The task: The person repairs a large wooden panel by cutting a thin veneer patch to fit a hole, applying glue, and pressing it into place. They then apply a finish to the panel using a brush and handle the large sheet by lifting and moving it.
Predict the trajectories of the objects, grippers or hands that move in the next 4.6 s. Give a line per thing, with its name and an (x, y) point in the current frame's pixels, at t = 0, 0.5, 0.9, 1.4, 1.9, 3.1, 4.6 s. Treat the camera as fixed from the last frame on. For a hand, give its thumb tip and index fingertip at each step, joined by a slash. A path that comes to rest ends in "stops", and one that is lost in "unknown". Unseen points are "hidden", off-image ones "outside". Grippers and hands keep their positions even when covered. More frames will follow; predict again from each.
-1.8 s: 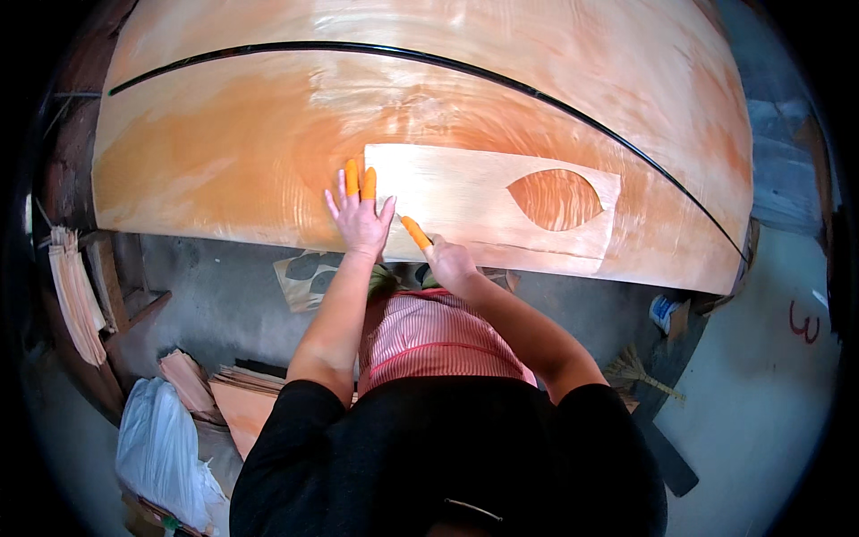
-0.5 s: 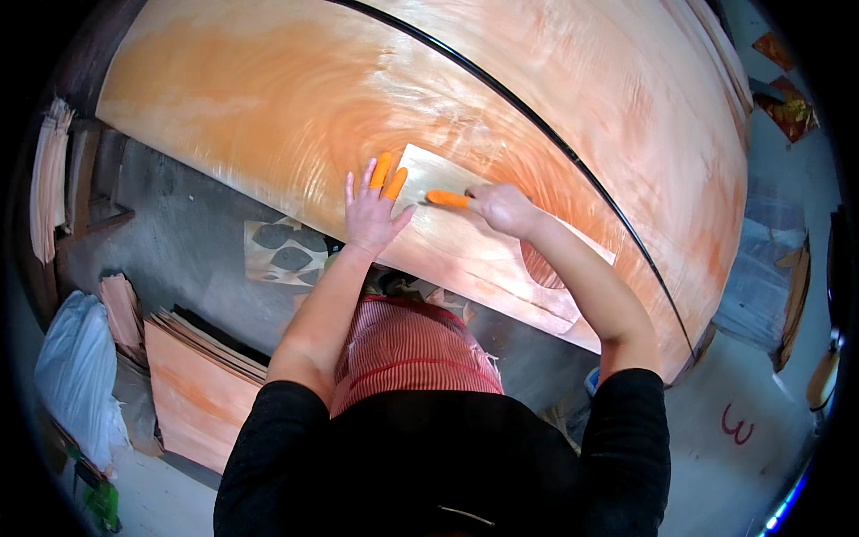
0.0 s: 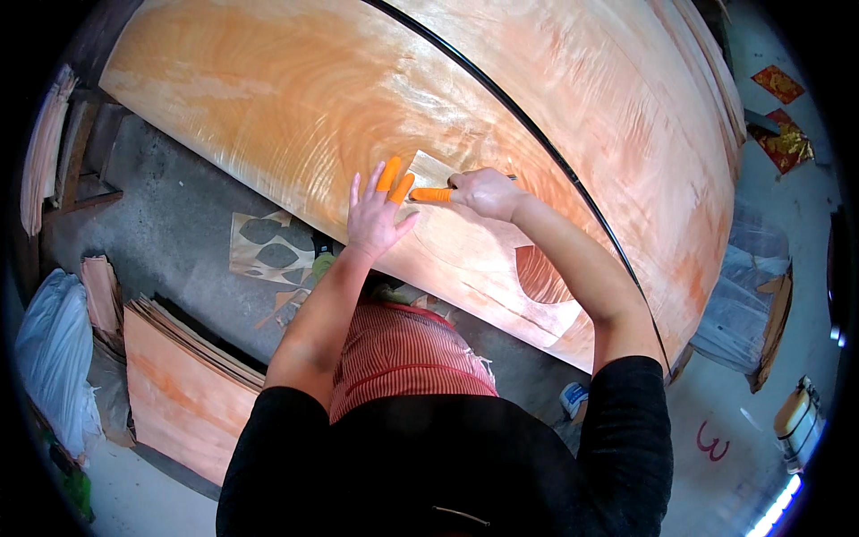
black utility knife: (432, 199) (458, 189) (481, 202) (502, 243) (493, 289) (532, 296) (504, 249)
pale veneer strip with leaf-shaped cutouts: (486, 252) (489, 252) (491, 258) (491, 258) (495, 262) (501, 264) hidden
left hand: (414, 214)/(408, 179) (414, 213)/(409, 179) (418, 214)/(422, 184) (440, 228)/(452, 200) (439, 227)/(452, 199) (434, 233)/(451, 220) (430, 238)/(451, 216)
right hand: (462, 198)/(455, 196) (488, 194)/(476, 192) (502, 216)/(496, 211) (515, 264)/(512, 250) (486, 314)/(495, 304) (528, 297)/(540, 283) (506, 262)/(511, 254)

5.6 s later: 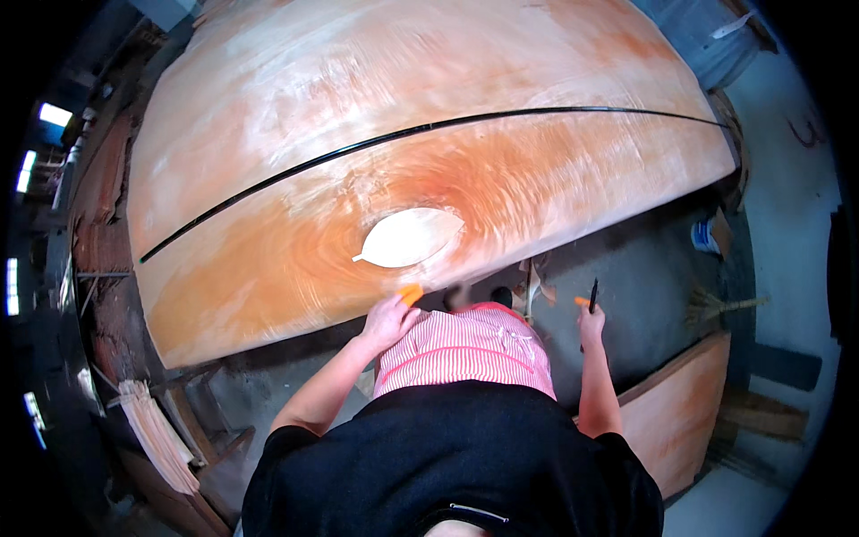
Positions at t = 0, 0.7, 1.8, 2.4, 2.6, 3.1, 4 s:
black utility knife: (592, 301) (741, 57) (605, 204) (646, 199) (630, 196) (593, 199) (483, 247)
long white perforated tape strip: hidden (719, 3) (703, 51) (729, 81) (738, 68) (618, 44) (618, 44)
short piece of white tape: hidden hidden hidden hidden hidden (558, 241) (463, 259)
left hand: (417, 313)/(416, 294) (469, 331)/(462, 324) (660, 194)/(661, 187) (644, 177)/(647, 172) (653, 175)/(655, 168) (566, 222)/(551, 202) (423, 236)/(431, 234)
right hand: (583, 305)/(582, 306) (737, 36)/(727, 35) (593, 204)/(584, 206) (626, 199)/(620, 201) (614, 196)/(612, 200) (574, 200)/(565, 198) (473, 264)/(474, 268)

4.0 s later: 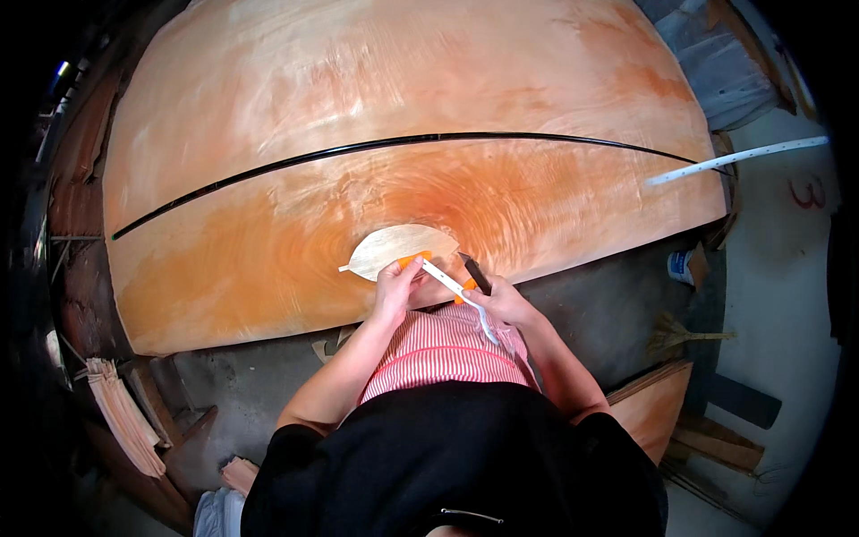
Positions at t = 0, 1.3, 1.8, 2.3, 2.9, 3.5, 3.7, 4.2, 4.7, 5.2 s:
black utility knife: (478, 277) (517, 249) (437, 233) (437, 238) (443, 235) (483, 243) (471, 258) (452, 267) (463, 275) (446, 275)
short piece of white tape: (456, 287) (493, 254) (415, 232) (414, 235) (427, 237) (458, 244) (455, 269) (434, 272) (457, 280) (430, 282)
left hand: (418, 259)/(426, 257) (458, 282)/(457, 251) (421, 273)/(404, 245) (418, 274)/(404, 245) (415, 264)/(410, 237) (422, 287)/(424, 262) (423, 310)/(427, 283) (429, 310)/(427, 278) (437, 312)/(435, 277) (358, 302)/(337, 274)
right hand: (465, 293)/(465, 296) (505, 261)/(511, 272) (421, 240)/(427, 249) (420, 242)/(424, 250) (437, 248)/(442, 252) (467, 254)/(470, 262) (457, 268)/(456, 274) (444, 281)/(447, 289) (466, 285)/(474, 286) (440, 291)/(440, 297)

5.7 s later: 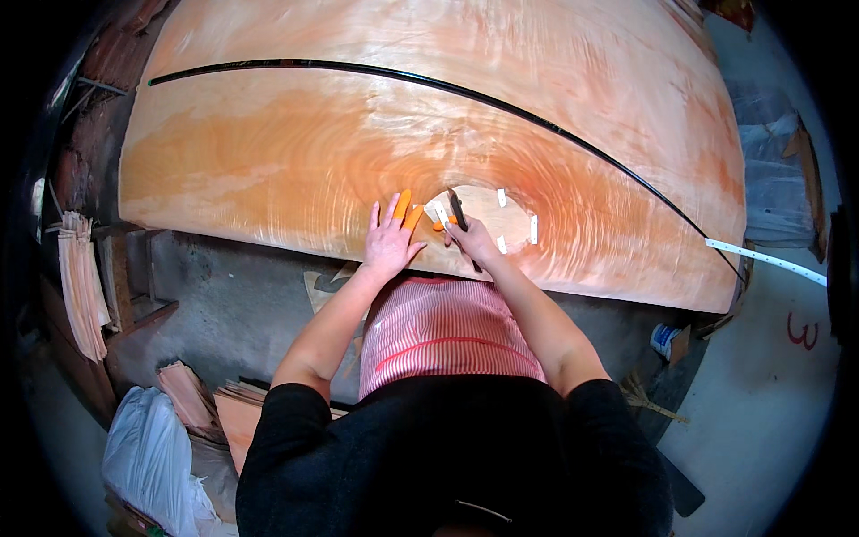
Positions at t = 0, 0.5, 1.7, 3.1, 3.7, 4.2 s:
black utility knife: (459, 216) (458, 214) (438, 201) (435, 207) (482, 201) (453, 228)
short piece of white tape: (442, 215) (441, 217) (434, 204) (424, 212) (471, 214) (441, 237)
left hand: (424, 245)/(417, 209) (418, 212)/(413, 202) (413, 207)/(408, 208) (415, 239)/(409, 210) (428, 242)/(421, 214) (433, 283)/(427, 252)
right hand: (449, 226)/(444, 230) (447, 225)/(443, 228) (428, 213)/(442, 212) (430, 217)/(431, 226) (481, 219)/(478, 224) (450, 238)/(453, 235)

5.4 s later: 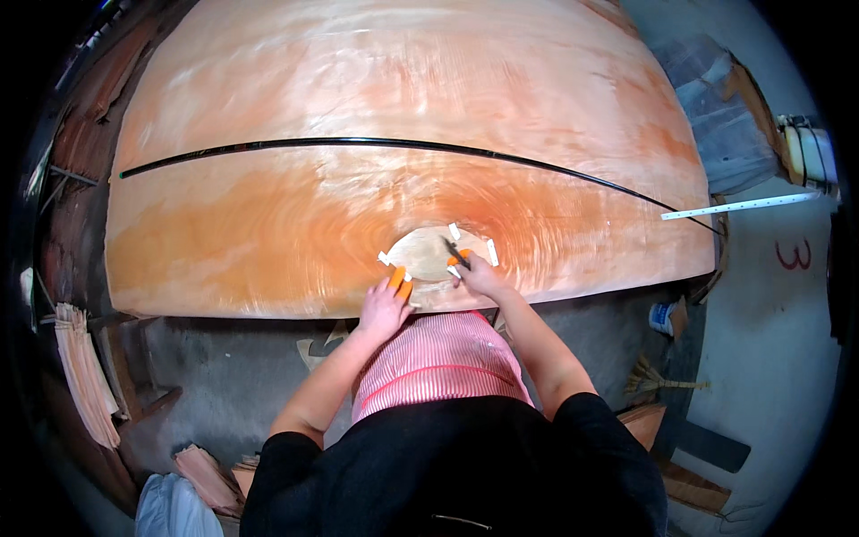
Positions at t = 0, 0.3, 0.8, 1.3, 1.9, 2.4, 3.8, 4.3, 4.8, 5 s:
black utility knife: (458, 255) (463, 239) (403, 222) (417, 225) (531, 255) (523, 284) (591, 241) (567, 194) (513, 151) (513, 192)
large wooden veneer sheet: (409, 154) (409, 154) (409, 154) (409, 154) (417, 156) (489, 135) (441, 98) (424, 104) (394, 119) (394, 119)
long black rod: (423, 145) (423, 145) (423, 145) (423, 145) (423, 145) (423, 145) (423, 145) (437, 176) (404, 46) (404, 46)
left hand: (411, 309)/(407, 284) (395, 290)/(383, 256) (398, 290)/(384, 259) (396, 291)/(385, 259) (376, 282)/(355, 250) (364, 297)/(348, 261) (395, 251)/(358, 225) (350, 192)/(315, 190) (356, 193)/(319, 191) (360, 215)/(322, 200)
right hand: (456, 266)/(453, 264) (458, 248)/(457, 246) (407, 231)/(414, 229) (413, 239)/(434, 231) (538, 260)/(543, 254) (536, 284)/(535, 268) (596, 242)/(600, 223) (563, 180)/(552, 181) (513, 144)/(511, 145) (519, 200)/(524, 198)

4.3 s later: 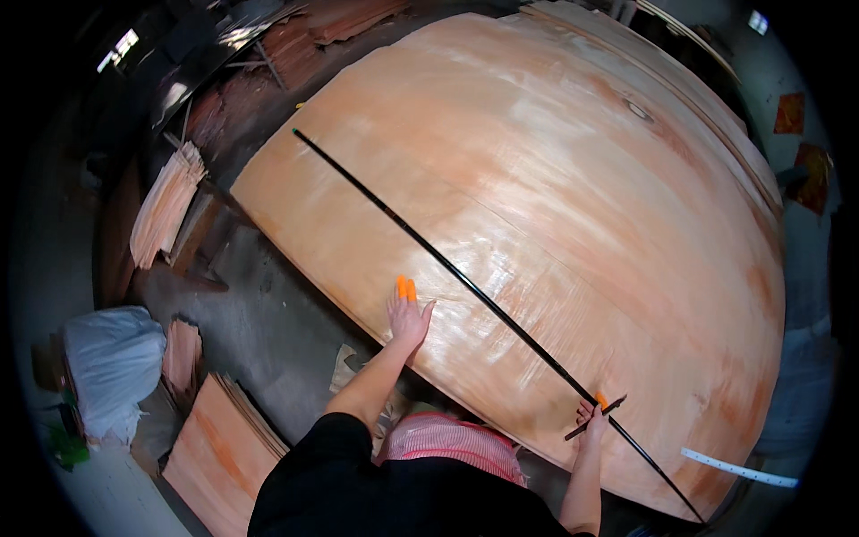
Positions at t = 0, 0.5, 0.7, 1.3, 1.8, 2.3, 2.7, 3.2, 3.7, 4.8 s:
black utility knife: (596, 418) (578, 358) (553, 389) (498, 423) (447, 456) (364, 378) (307, 275) (301, 183) stops
large wooden veneer sheet: (537, 275) (461, 216) stops
long black rod: (517, 329) (579, 188) stops
left hand: (432, 304)/(410, 283) (436, 308)/(412, 285) (426, 325)/(410, 293) (368, 369)/(361, 342) (303, 399)/(297, 381) (255, 351)/(252, 336) (234, 307)/(235, 304) (218, 251)/(219, 256) (298, 120)/(299, 115) (303, 107)/(304, 112)
right hand: (602, 404)/(594, 399) (582, 353)/(581, 352) (551, 398)/(557, 399) (493, 432)/(500, 433) (439, 465)/(445, 465) (360, 388)/(368, 378) (299, 277)/(305, 276) (297, 178)/(291, 193) (301, 189)/(296, 199) (298, 188)/(292, 196)

